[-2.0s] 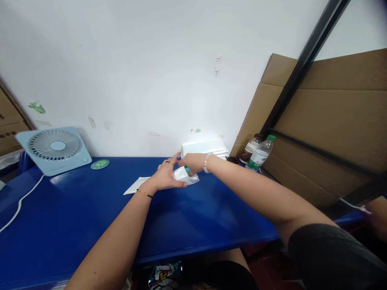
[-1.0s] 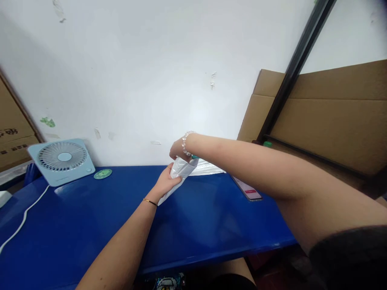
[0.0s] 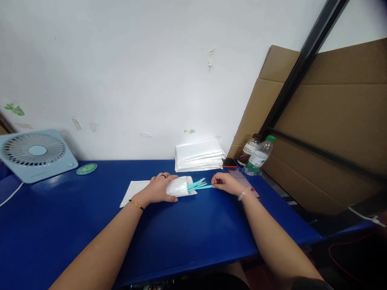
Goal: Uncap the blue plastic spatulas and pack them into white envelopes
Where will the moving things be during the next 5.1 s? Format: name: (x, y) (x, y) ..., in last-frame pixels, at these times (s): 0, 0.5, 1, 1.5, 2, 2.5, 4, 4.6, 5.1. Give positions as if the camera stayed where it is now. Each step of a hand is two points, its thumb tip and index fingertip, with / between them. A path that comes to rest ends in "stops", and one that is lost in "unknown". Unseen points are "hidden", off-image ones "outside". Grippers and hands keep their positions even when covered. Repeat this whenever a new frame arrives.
white padded envelope: (158, 191) (159, 191) (158, 190) (158, 190) (153, 192) (154, 191) (195, 159) (203, 221) (192, 200)
bunch of blue plastic spatulas: (198, 185) (193, 185) (192, 186) (192, 191) (188, 191) (189, 187) hidden hidden hidden
left hand: (177, 201)/(178, 176) (177, 201)/(178, 176) (177, 201)/(178, 176) (177, 202)/(178, 176) (176, 183)/(174, 181) (176, 178)/(172, 181) (172, 131)/(172, 137) (193, 165)/(193, 163) (166, 160)/(190, 176)
right hand: (213, 186)/(212, 187) (201, 174)/(195, 173) (196, 183)/(188, 171) (199, 193)/(193, 187) (196, 192)/(196, 190) (195, 187)/(196, 184) (210, 147)/(210, 134) (211, 196)/(200, 172) (214, 162)/(220, 171)

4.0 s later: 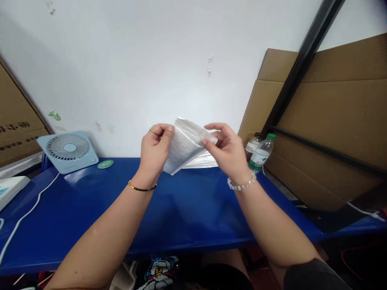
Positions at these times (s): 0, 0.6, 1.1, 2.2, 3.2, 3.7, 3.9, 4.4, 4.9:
white padded envelope: (184, 145) (191, 186) (189, 183) (156, 162) (152, 160) stops
white padded envelope: (200, 146) (200, 146) (200, 146) (201, 147) (181, 171) (181, 172) (178, 169) (159, 158) (127, 187)
left hand: (173, 128)/(174, 134) (192, 157)/(193, 156) (170, 154)/(191, 169) (162, 164)/(160, 155) (156, 156)/(159, 158) (167, 157)/(155, 152) (168, 153)/(155, 142) (152, 135)/(141, 119) (165, 179)/(163, 158)
right hand: (203, 141)/(205, 130) (203, 179)/(195, 160) (212, 156)/(218, 164) (220, 158)/(214, 147) (203, 176)/(198, 174) (199, 194)/(194, 170) (200, 199)/(194, 170) (190, 197)/(185, 181) (194, 201)/(185, 184)

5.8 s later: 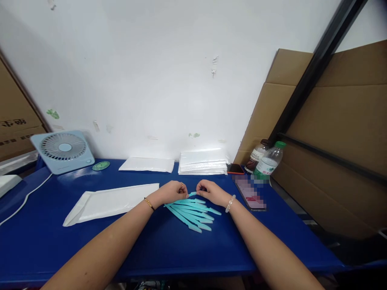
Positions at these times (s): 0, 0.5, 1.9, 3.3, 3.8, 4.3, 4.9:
left hand: (188, 197)/(186, 198) (183, 186)/(185, 181) (187, 190)/(188, 190) (179, 186)/(183, 182) (188, 200)/(188, 198) (178, 185)/(180, 179) (189, 199)/(189, 198)
right hand: (197, 192)/(198, 193) (203, 191)/(205, 190) (205, 194)/(207, 194) (200, 206)/(201, 202) (200, 201)/(199, 198) (209, 189)/(208, 189) (203, 199)/(203, 200)

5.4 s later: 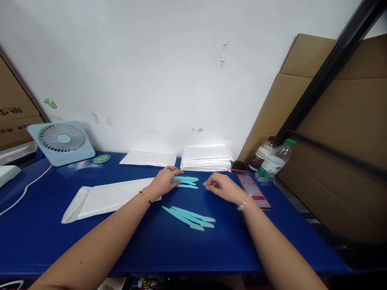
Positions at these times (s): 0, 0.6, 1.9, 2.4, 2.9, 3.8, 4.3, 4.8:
blue plastic spatula: (183, 219) (183, 219) (183, 219) (189, 215) (181, 180) (183, 180) (183, 180) (191, 204)
clear plastic cap: hidden hidden hidden hidden hidden (204, 184) (204, 177) (203, 205)
left hand: (180, 180)/(184, 174) (193, 194)/(192, 194) (181, 185)/(182, 182) (185, 215)/(184, 211) (183, 184)/(179, 186) (186, 180)/(182, 186) (186, 179)/(183, 185) (193, 204)/(190, 206)
right hand: (209, 188)/(210, 187) (208, 197)/(206, 198) (213, 186)/(213, 187) (199, 222)/(201, 214) (212, 184)/(212, 185) (206, 181)/(207, 183) (208, 174)/(207, 179) (205, 185)/(204, 187)

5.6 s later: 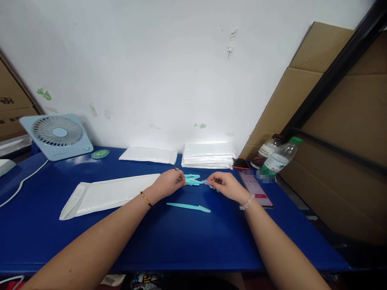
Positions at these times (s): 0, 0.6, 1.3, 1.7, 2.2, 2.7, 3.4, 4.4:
blue plastic spatula: (189, 182) (192, 198) stops
left hand: (187, 183)/(183, 184) (183, 184)/(182, 182) (187, 184)/(184, 184) (193, 196)/(188, 197) (183, 179)/(180, 183) (186, 180)/(184, 183) (181, 179)/(179, 181) (184, 176)/(181, 181)
right hand: (209, 182)/(208, 184) (219, 183)/(215, 183) (208, 186)/(207, 186) (205, 195)/(205, 195) (209, 187)/(208, 189) (209, 184)/(206, 187) (218, 188)/(216, 187) (210, 177)/(208, 177)

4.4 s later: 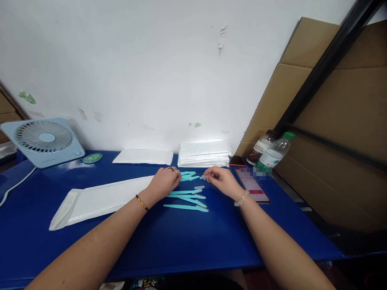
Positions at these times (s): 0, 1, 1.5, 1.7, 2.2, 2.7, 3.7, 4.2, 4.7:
left hand: (180, 176)/(177, 181) (176, 179)/(176, 179) (176, 180)/(175, 181) (176, 180)/(175, 183) (181, 180)/(179, 182) (184, 181)/(181, 184) (175, 171)/(174, 174) (178, 173)/(177, 176) (184, 188)/(181, 190)
right hand: (206, 177)/(205, 177) (204, 183)/(200, 181) (201, 177)/(202, 174) (202, 175)/(204, 178) (202, 174)/(203, 177) (200, 176)/(202, 180) (210, 182)/(210, 183) (208, 174)/(205, 174) (204, 185)/(201, 185)

